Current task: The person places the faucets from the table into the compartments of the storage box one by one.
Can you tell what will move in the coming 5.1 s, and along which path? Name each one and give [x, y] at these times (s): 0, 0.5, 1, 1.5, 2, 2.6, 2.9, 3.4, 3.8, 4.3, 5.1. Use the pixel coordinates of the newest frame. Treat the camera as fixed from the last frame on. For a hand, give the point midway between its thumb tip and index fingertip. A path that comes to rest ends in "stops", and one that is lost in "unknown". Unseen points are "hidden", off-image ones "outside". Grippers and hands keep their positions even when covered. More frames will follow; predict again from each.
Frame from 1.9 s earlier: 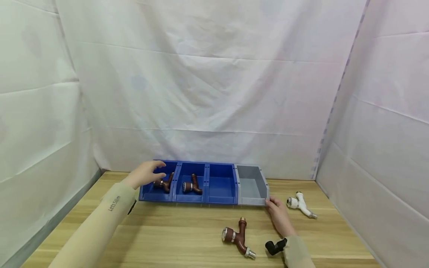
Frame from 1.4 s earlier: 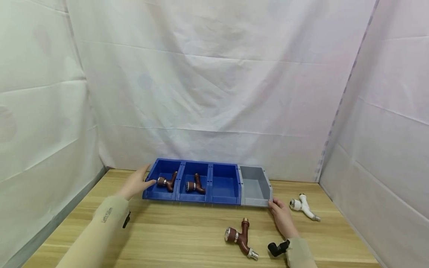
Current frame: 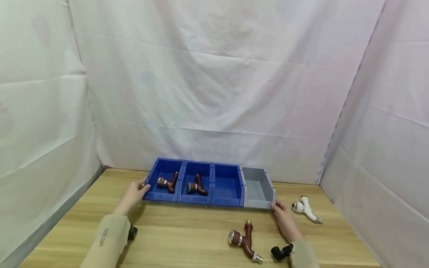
right hand: [272, 203] [272, 203] [273, 202] [277, 199] [274, 196] [241, 229] [240, 236] [242, 240] [241, 245] stops

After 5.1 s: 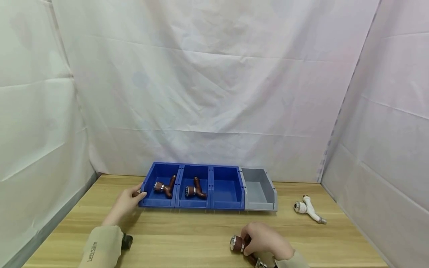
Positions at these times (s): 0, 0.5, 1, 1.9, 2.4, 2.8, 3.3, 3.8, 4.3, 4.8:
right hand: [246, 252] [244, 252] [244, 251] [241, 245] stops

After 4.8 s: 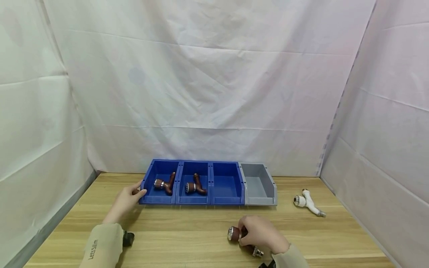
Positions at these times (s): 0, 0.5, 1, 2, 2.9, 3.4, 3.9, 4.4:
brown faucet with silver nozzle: [245, 238] [245, 235] [244, 234] [244, 230] [242, 218] [241, 213] [240, 210] [239, 209]
right hand: [241, 241] [241, 239] [240, 237] [240, 233] [238, 220] [237, 214] [236, 211] [235, 210]

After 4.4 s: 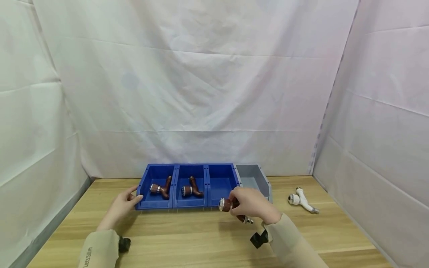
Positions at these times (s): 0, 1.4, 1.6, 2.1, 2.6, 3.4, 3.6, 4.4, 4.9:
brown faucet with silver nozzle: [236, 208] [232, 200] [232, 199] [231, 196] [229, 193] [228, 189] [228, 188] [226, 185] [226, 184]
right hand: [232, 210] [227, 203] [227, 202] [225, 199] [224, 194] [223, 191] [223, 189] [222, 187] [221, 186]

